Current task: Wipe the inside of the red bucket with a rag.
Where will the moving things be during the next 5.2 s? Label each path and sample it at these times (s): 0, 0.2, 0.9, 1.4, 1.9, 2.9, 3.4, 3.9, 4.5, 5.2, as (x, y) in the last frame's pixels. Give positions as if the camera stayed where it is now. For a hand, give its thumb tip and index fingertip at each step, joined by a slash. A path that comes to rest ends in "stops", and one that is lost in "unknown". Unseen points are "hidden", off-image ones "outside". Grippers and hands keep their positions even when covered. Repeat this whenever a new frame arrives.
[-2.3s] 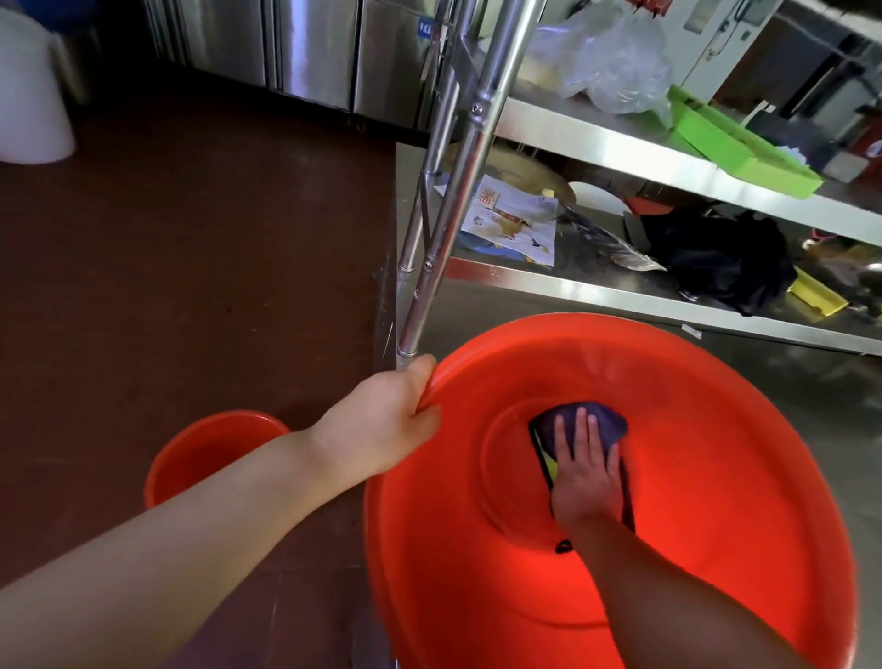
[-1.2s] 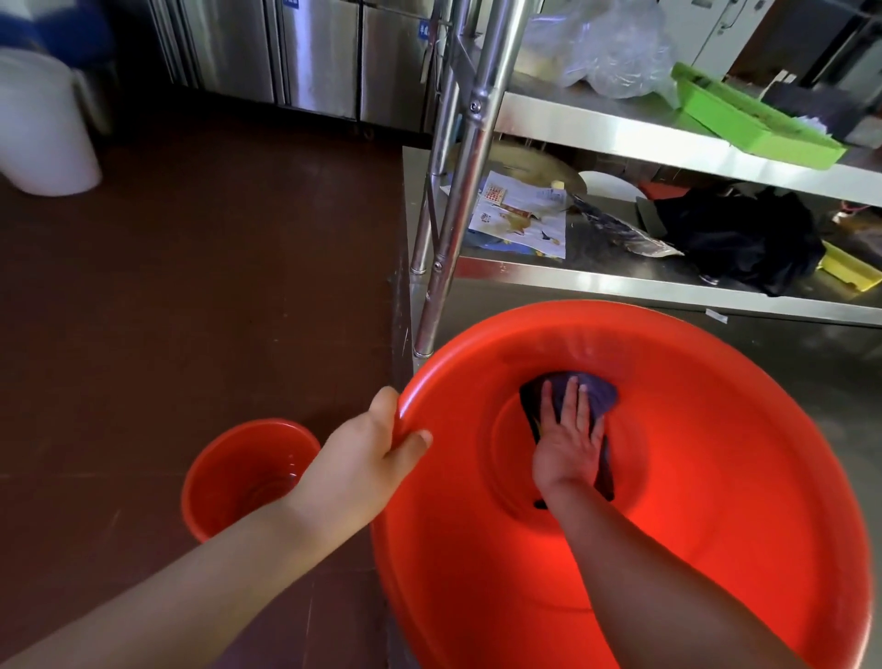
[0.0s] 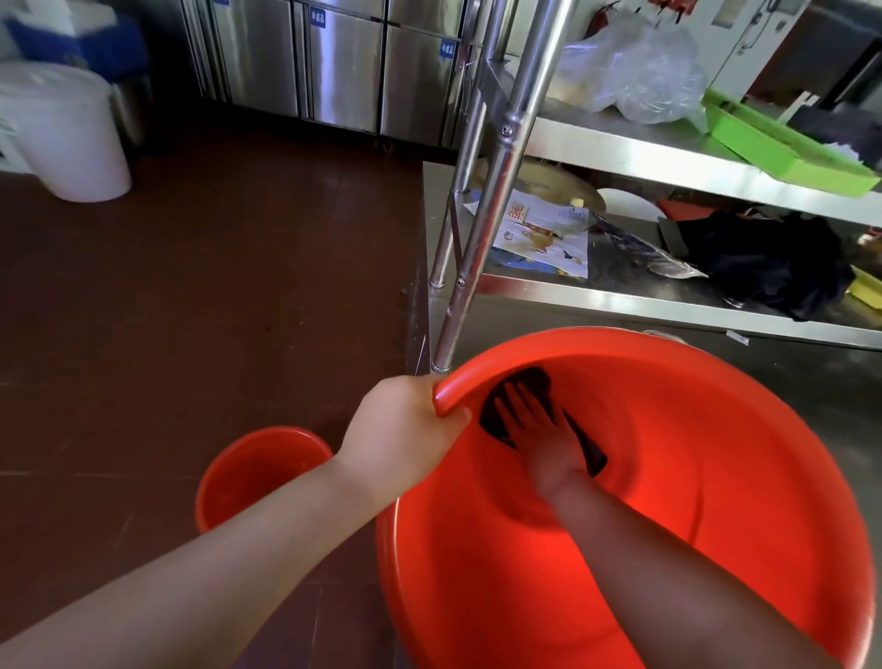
large red plastic bucket: (620, 510) (621, 508) (648, 511) (624, 499) (605, 519) (613, 529) (608, 492) (621, 536) (553, 471) (671, 570)
dark grey and yellow rag: (537, 417) (572, 424) (541, 478) (536, 417) (578, 493) (583, 332) (674, 345) (699, 387) (700, 407) (655, 366)
left hand: (459, 408)/(448, 425) (448, 413)/(442, 428) (505, 391)/(494, 366) (475, 377)/(459, 383) (469, 386)/(454, 382) (490, 381)/(486, 393) (488, 376)/(489, 390) (594, 380)/(587, 302) (493, 321)/(467, 325) (602, 406)/(591, 406)
right hand: (519, 432)/(501, 391) (564, 430)/(558, 383) (521, 498)/(515, 440) (516, 423)/(503, 380) (562, 498)/(589, 464) (562, 404)/(563, 310) (659, 357)/(703, 301) (691, 376)/(735, 328) (690, 393)/(744, 350) (672, 394)/(677, 338)

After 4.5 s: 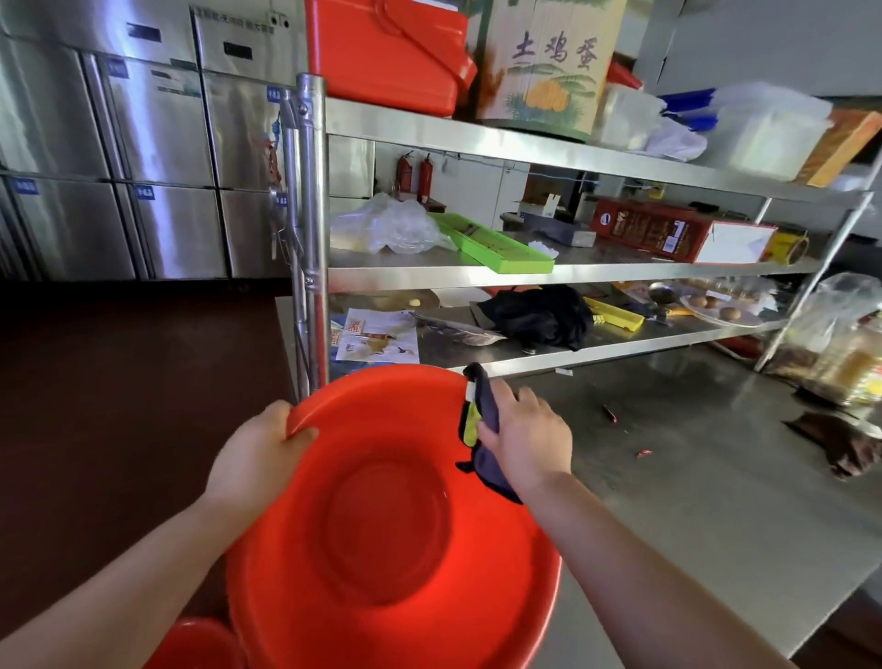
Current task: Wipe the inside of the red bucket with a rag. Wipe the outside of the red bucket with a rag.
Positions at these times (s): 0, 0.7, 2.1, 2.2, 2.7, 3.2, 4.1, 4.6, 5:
large red plastic bucket: (394, 524) (492, 563) (464, 542) (462, 547) (481, 565) (455, 538) (445, 598) (448, 534) (511, 566)
dark grey and yellow rag: (487, 435) (439, 417) (525, 407) (526, 414) (461, 418) (542, 438) (454, 433) (584, 521) (687, 500)
left hand: (316, 423)/(295, 433) (415, 459)/(409, 461) (363, 462)/(360, 470) (363, 464)/(359, 469) (432, 449)/(439, 422) (382, 443)/(372, 426) (374, 493)/(372, 499) (339, 490)/(338, 497) (419, 509)/(400, 510)
right hand: (479, 427)/(496, 387) (459, 433)/(443, 394) (540, 434)/(535, 383) (533, 434)/(539, 383) (484, 432)/(463, 390) (543, 435)/(557, 393) (484, 467)/(461, 409) (595, 508)/(611, 464) (700, 481)/(704, 436)

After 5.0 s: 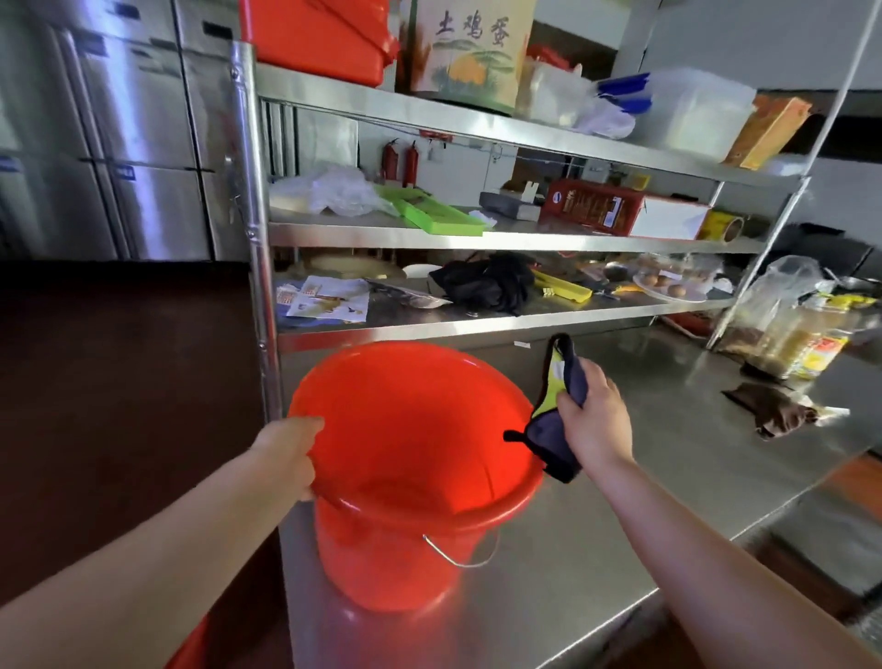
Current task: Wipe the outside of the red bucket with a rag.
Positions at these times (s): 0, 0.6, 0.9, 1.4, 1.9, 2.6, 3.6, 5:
large red plastic bucket: (408, 469) (453, 489) (461, 516) (446, 557) (404, 545) (408, 558) (408, 555) (404, 565)
dark grey and yellow rag: (554, 411) (578, 489) (603, 502) (531, 484) (422, 513) (447, 510) (428, 506) (443, 558)
left hand: (326, 417)/(315, 423) (467, 590)/(447, 516) (467, 498)/(442, 467) (393, 395)/(369, 425) (370, 394)/(360, 426) (360, 408)/(314, 385) (351, 399)/(365, 401) (371, 399)/(380, 396)
right hand: (563, 394)/(572, 359) (580, 474)/(578, 432) (600, 488)/(597, 438) (535, 509)/(538, 445) (428, 514)/(400, 476) (432, 435)/(445, 444) (372, 535)/(368, 522) (398, 547)/(388, 490)

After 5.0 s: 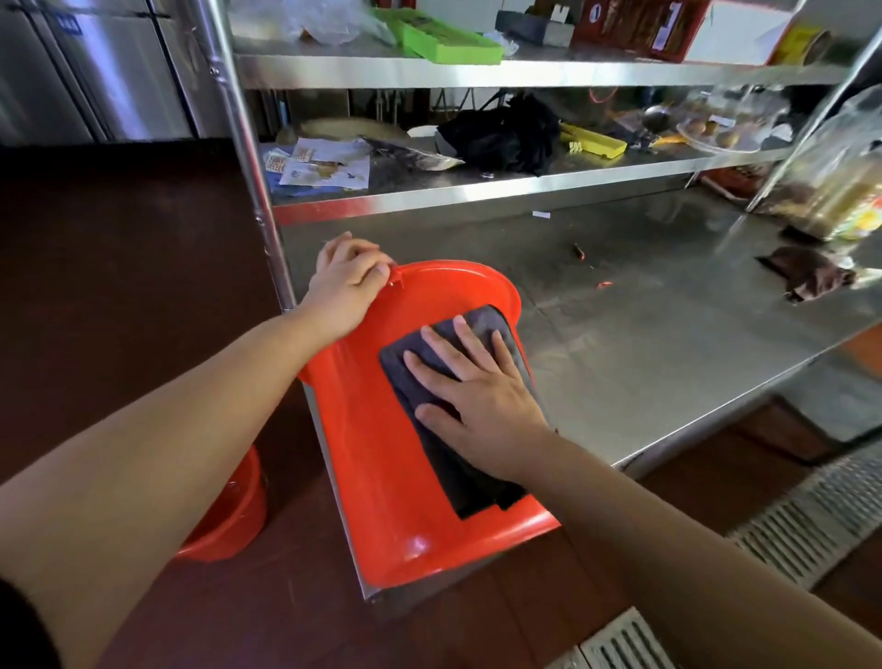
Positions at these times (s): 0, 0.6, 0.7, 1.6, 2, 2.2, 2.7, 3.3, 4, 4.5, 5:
large red plastic bucket: (425, 421) (415, 418) (417, 420) (381, 419) (385, 412) (411, 403) (433, 369) (426, 367) (422, 371) (389, 373) (419, 392)
dark grey and yellow rag: (462, 411) (453, 458) (444, 418) (435, 484) (418, 427) (426, 351) (465, 341) (475, 403) (437, 322) (448, 421) (427, 323)
left hand: (379, 263)/(389, 261) (380, 264)/(393, 269) (377, 262)/(391, 275) (325, 282)/(360, 266) (354, 252)/(351, 257) (349, 260)/(353, 273) (348, 259)/(358, 268) (389, 218)/(382, 222) (366, 225)/(368, 243) (328, 237)/(337, 229) (345, 246)/(350, 262)
right hand: (417, 402)/(403, 351) (403, 472)/(391, 411) (392, 411)/(383, 355) (399, 513)/(395, 434) (376, 432)/(366, 365) (379, 343)/(369, 291) (432, 341)/(419, 290) (433, 439)/(418, 372) (389, 323)/(381, 270) (415, 462)/(396, 395) (382, 303)/(378, 256)

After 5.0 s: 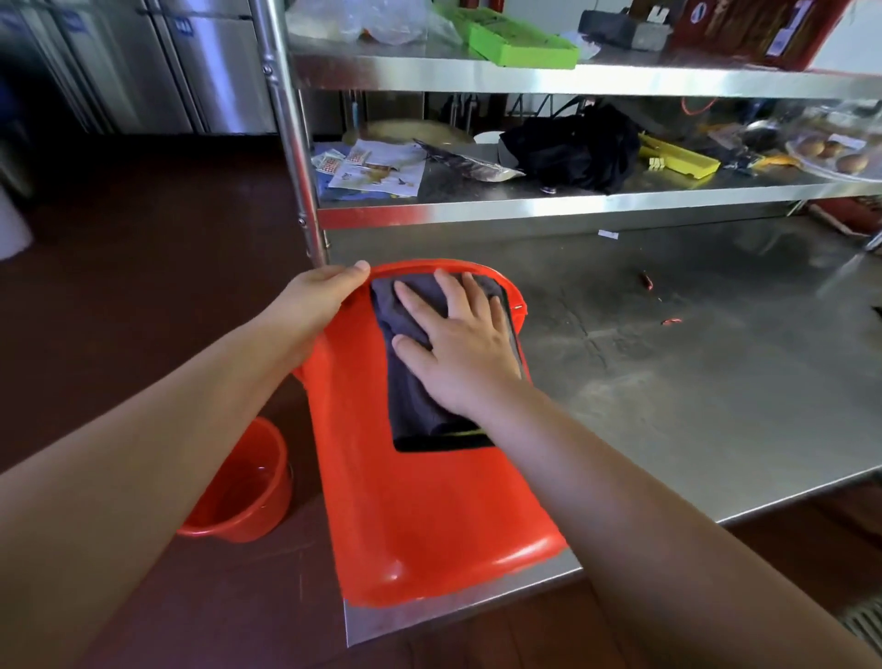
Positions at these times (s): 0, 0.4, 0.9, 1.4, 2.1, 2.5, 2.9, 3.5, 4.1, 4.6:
large red plastic bucket: (430, 436) (423, 431) (419, 417) (414, 431) (387, 421) (405, 438) (436, 437) (418, 429) (404, 440) (378, 435)
dark grey and yellow rag: (446, 361) (454, 419) (460, 506) (433, 352) (429, 508) (441, 395) (461, 390) (449, 489) (421, 371) (430, 509)
left hand: (368, 265)/(373, 282) (344, 281)/(352, 298) (394, 257)/(393, 272) (351, 263)/(351, 288) (340, 262)/(347, 285) (361, 255)/(353, 275) (366, 271)/(367, 295) (408, 251)/(396, 272) (349, 267)/(347, 295) (303, 280)/(312, 232)
right hand: (397, 334)/(401, 280) (396, 416)/(393, 349) (414, 538)/(399, 461) (392, 325)/(383, 280) (397, 549)/(371, 473) (406, 369)/(393, 323) (423, 374)/(414, 324) (416, 493)/(385, 442) (382, 356)/(367, 318) (419, 533)/(383, 478)

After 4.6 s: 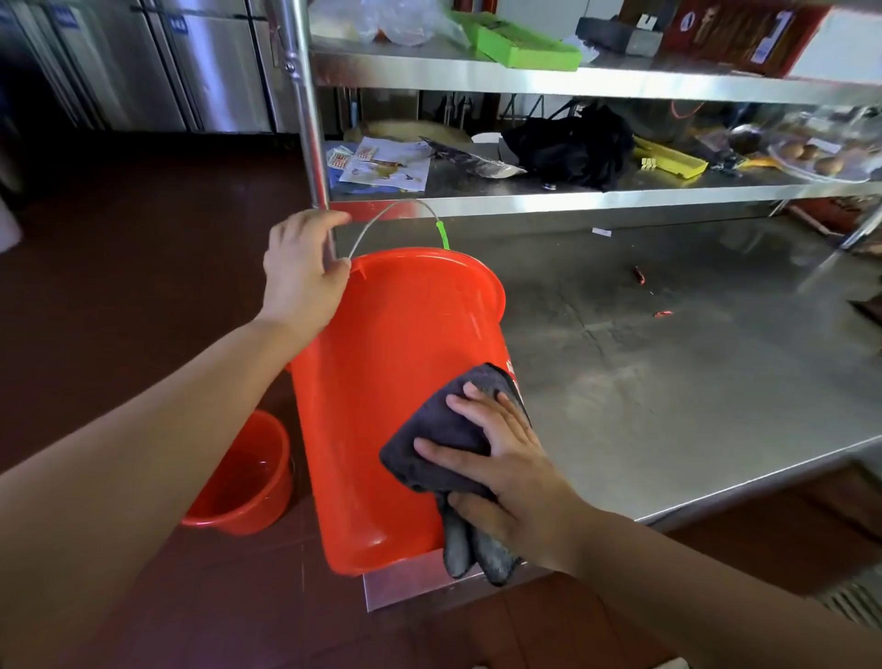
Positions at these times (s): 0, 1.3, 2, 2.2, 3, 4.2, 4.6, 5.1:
large red plastic bucket: (402, 407) (376, 410) (442, 423) (424, 421) (431, 418) (433, 406) (436, 402) (409, 402)
dark grey and yellow rag: (460, 462) (445, 463) (466, 346) (474, 409) (462, 373) (473, 405) (452, 320) (487, 450)
left hand: (334, 261)/(342, 217) (358, 245)/(343, 271) (382, 254)/(362, 290) (364, 262)/(358, 297) (405, 243)/(389, 272) (394, 242)/(385, 253) (368, 251)/(370, 267) (347, 259)/(351, 273)
right hand: (450, 485)/(417, 435) (435, 474)/(409, 421) (438, 329)/(425, 288) (450, 405)/(428, 359) (439, 357)/(417, 321) (450, 398)/(420, 363) (430, 302)/(413, 268) (478, 466)/(454, 409)

